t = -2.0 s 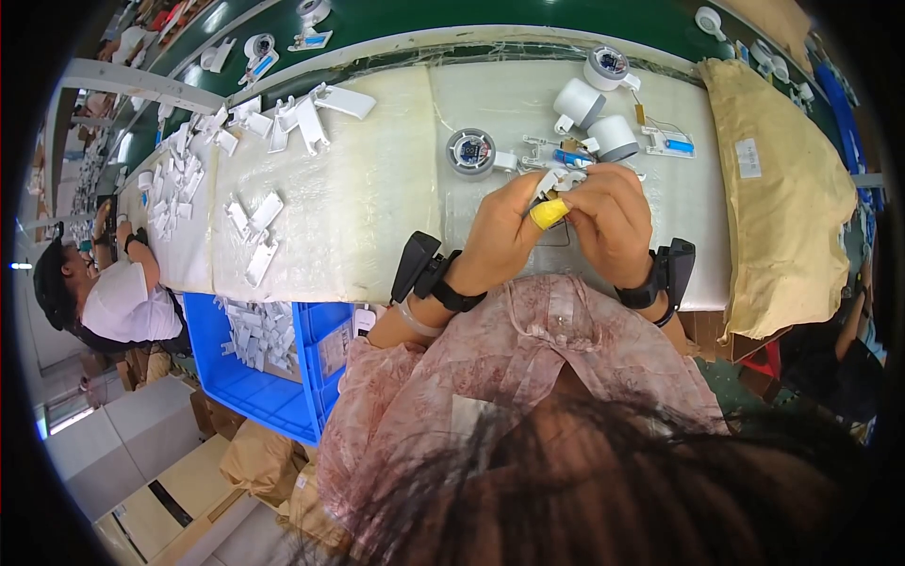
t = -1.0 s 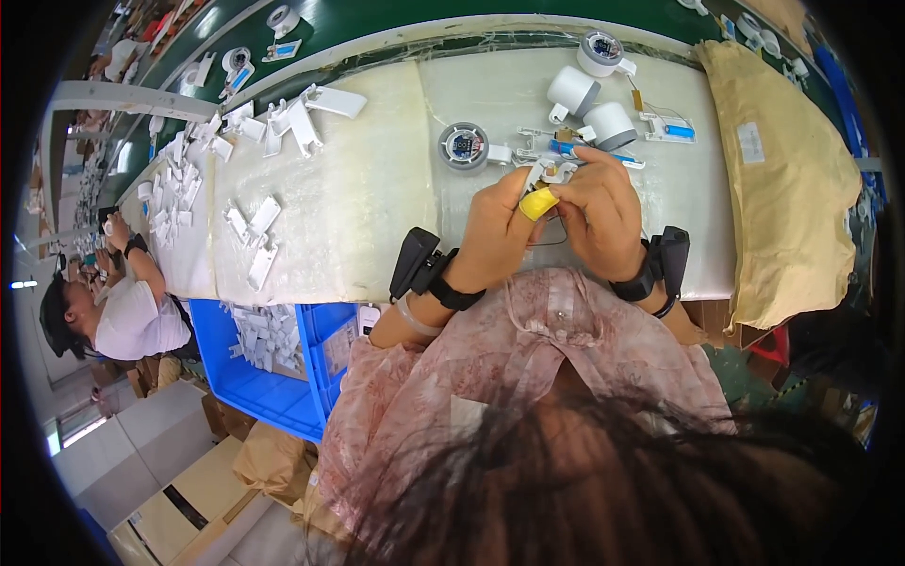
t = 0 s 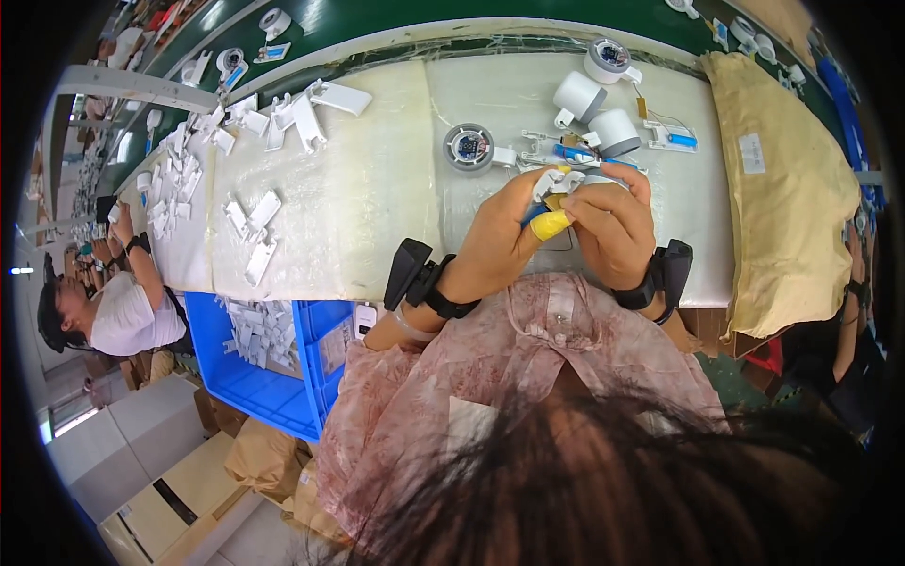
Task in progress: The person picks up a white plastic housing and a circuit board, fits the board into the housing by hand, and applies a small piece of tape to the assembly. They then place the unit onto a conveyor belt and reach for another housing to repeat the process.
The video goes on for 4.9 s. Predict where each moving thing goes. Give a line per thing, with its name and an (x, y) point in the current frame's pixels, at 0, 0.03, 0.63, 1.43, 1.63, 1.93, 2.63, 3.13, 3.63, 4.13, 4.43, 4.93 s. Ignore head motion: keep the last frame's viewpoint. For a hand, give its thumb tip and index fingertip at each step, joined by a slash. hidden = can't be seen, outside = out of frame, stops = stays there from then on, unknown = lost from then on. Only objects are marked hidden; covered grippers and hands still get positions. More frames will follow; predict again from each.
white housing with battery and round head: (550, 195) (550, 195) (547, 194) (548, 198) (548, 198) (548, 199) (546, 201) (545, 161) outside outside stops
white housing with battery and round head: (694, 17) (694, 17) (694, 17) hidden hidden hidden hidden hidden outside outside outside (615, 62)
left hand: (558, 219)/(553, 173) (557, 218)/(553, 173) (550, 212)/(554, 177) (549, 219)/(557, 180) (550, 219)/(555, 180) (552, 219)/(554, 180) (546, 222)/(553, 192) (524, 154)/(538, 133) outside (494, 87)/(505, 70) (520, 65)/(528, 43) (585, 87)/(585, 34)

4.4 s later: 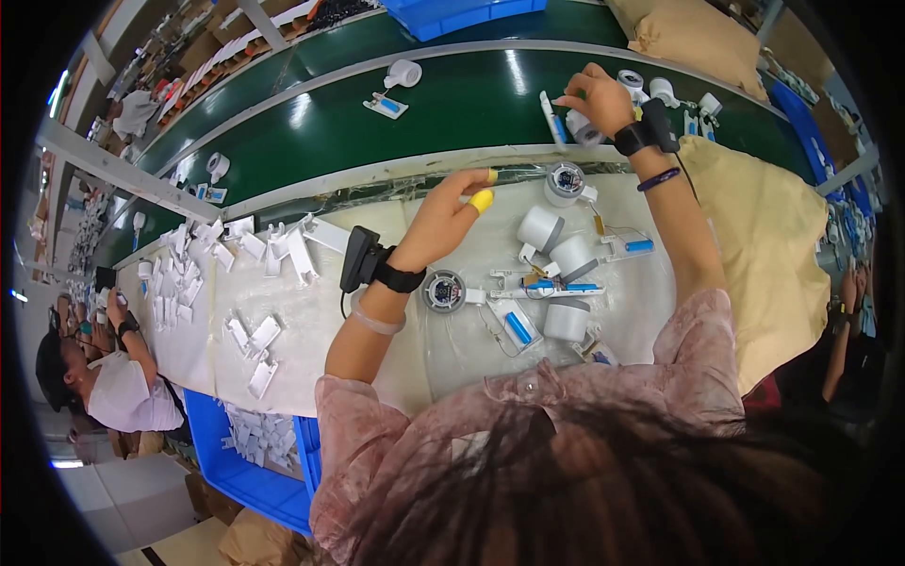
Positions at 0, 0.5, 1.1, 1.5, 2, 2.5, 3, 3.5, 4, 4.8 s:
white housing with battery and round head: (556, 120) (531, 258) (512, 268) (512, 265) (526, 279) (529, 283) (538, 282) (540, 282) (543, 289) (514, 244)
left hand: (487, 206)/(493, 181) (540, 235)/(540, 179) (514, 257)/(534, 223) (527, 262)/(534, 226) (536, 283)/(542, 240) (541, 290)/(549, 247) (551, 288)/(554, 245) (552, 286)/(555, 243) (560, 295)/(561, 245) (512, 230)/(525, 217)
right hand: (564, 99)/(577, 95) (555, 228)/(572, 221) (557, 266)/(560, 255) (574, 257)/(576, 245) (560, 274)/(561, 273) (562, 275)/(562, 271) (564, 274)/(562, 273) (567, 278)/(565, 277) (563, 283)/(564, 285) (546, 247)/(544, 226)

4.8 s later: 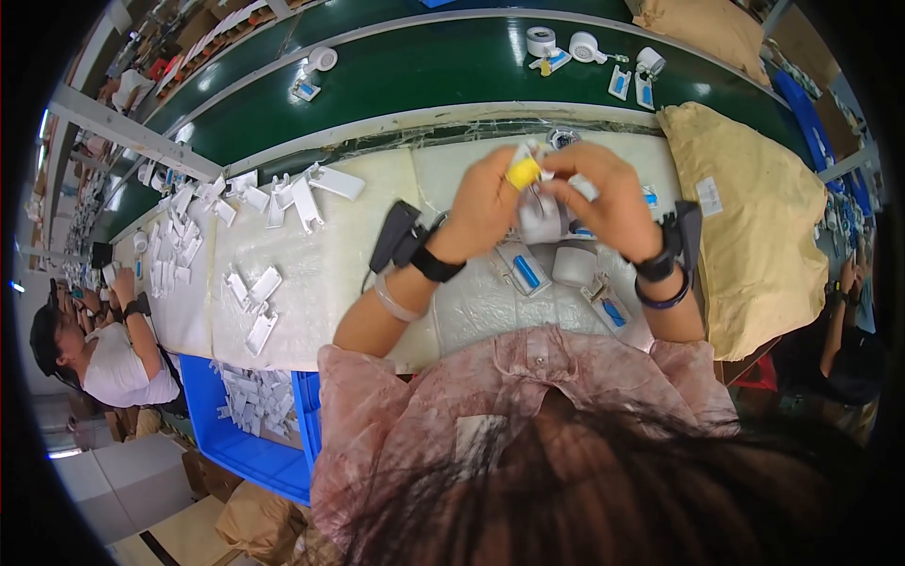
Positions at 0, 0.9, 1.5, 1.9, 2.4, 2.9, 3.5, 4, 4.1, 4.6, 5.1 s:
white housing with battery and round head: (527, 173) (369, 112) stops
white housing with battery and round head: (552, 61) (527, 66) (509, 162) (490, 202) (506, 185) (539, 191) (555, 201) stops
left hand: (522, 167)/(535, 157) (464, 145)/(460, 112) (533, 148)/(500, 87) (520, 198)/(529, 157) (524, 165)/(536, 143) (537, 189)/(551, 156) (536, 214)/(558, 172) (540, 217)/(560, 176) (541, 216)/(559, 176) (543, 215)/(559, 175) (550, 224)/(557, 182)
right hand: (556, 185)/(555, 162) (536, 56)/(534, 49) (528, 124)/(532, 116) (563, 217)/(561, 202) (574, 178)/(580, 168) (581, 197)/(581, 189) (576, 210)/(578, 202) stops

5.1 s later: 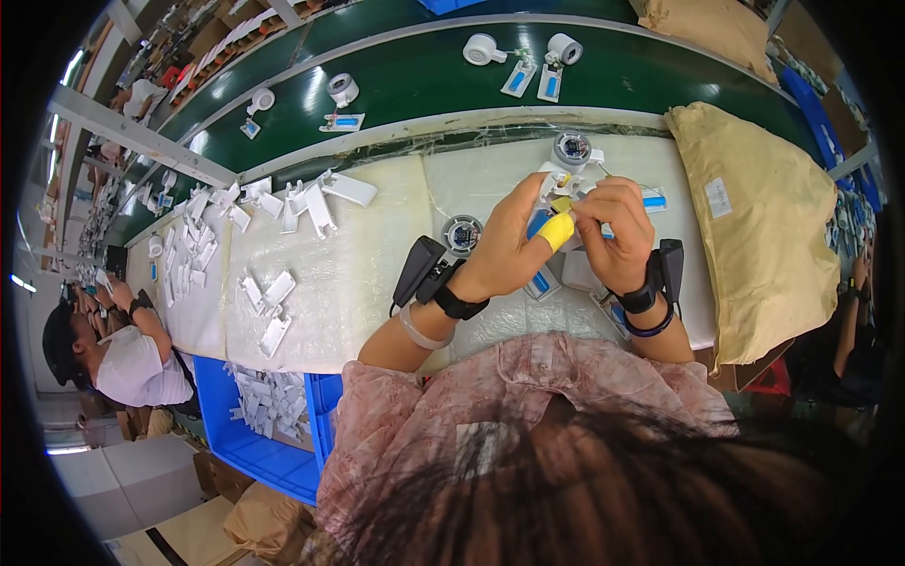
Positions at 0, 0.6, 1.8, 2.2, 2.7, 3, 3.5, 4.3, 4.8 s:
left hand: (555, 227)/(562, 185) (558, 217)/(563, 185) (563, 225)/(571, 191) (569, 224)/(567, 185) (576, 230)/(567, 189) (578, 231)/(568, 182) (575, 228)/(568, 186) (560, 218)/(564, 184) (557, 220)/(564, 190)

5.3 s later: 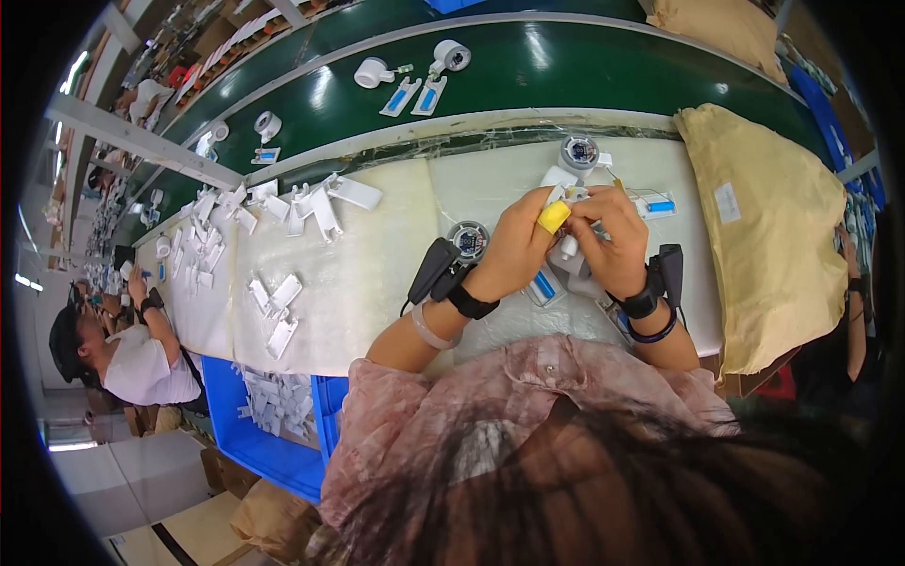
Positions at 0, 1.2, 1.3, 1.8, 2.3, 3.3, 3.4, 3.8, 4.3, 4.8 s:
white housing with battery and round head: (559, 205) (373, 137) stops
white housing with battery and round head: (400, 96) (400, 96) (400, 96) (381, 90) (377, 95) (425, 242) (437, 269) (428, 284) (417, 300) (417, 300)
white housing with battery and round head: (428, 96) (428, 96) (428, 96) (420, 105) (390, 98) (434, 212) (448, 227) (457, 221) (442, 201) (488, 189)
left hand: (555, 217)/(563, 197) (388, 98)/(377, 105) (397, 92)/(380, 99) (423, 98)/(398, 97) (403, 101)/(379, 99) (447, 235)/(432, 202) (450, 256)/(435, 217) (422, 263)/(430, 228) (410, 244)/(406, 214) (411, 206)/(413, 181)
right hand: (573, 219)/(574, 209) (562, 182)/(546, 219) (678, 157)/(621, 254) (762, 267)/(663, 321) (813, 244)/(729, 310) (745, 321)/(662, 347) (574, 243)/(557, 265) (457, 215)/(432, 219) (463, 231)/(459, 216) (491, 206)/(494, 191)

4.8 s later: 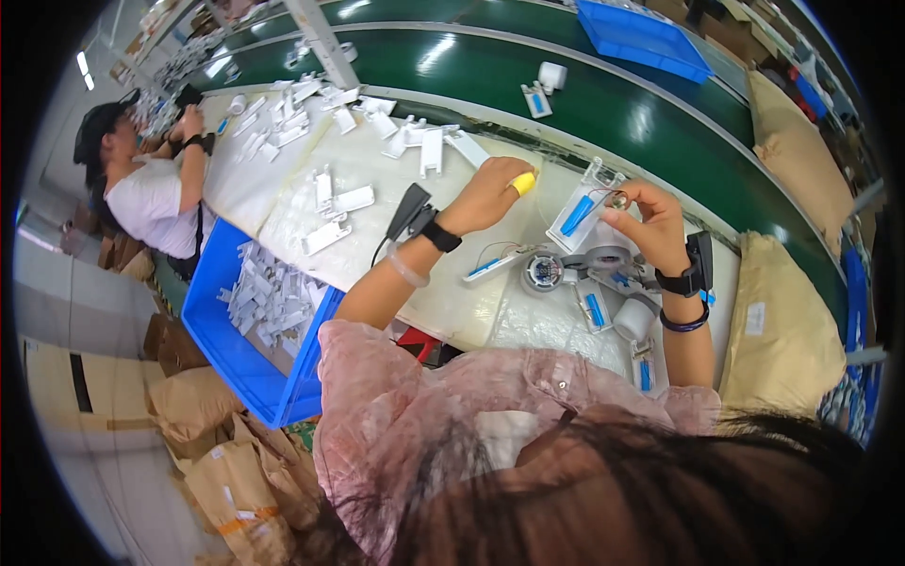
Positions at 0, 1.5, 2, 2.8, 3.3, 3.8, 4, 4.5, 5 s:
white housing with battery and round head: (580, 211) (611, 298) (608, 300) (612, 317) (611, 319) (609, 318) (609, 318) (606, 251) (627, 141)
left hand: (522, 187)/(532, 169) (610, 311)/(624, 292) (608, 315)/(620, 292) (602, 336)/(622, 306) (604, 337)/(619, 308) (610, 331)/(621, 311) (605, 329)/(620, 310) (621, 225)/(628, 233) (520, 226)/(529, 194)
right hand: (604, 216)/(610, 206) (637, 327)/(646, 319) (640, 328)/(652, 323) (627, 332)/(635, 326) stops

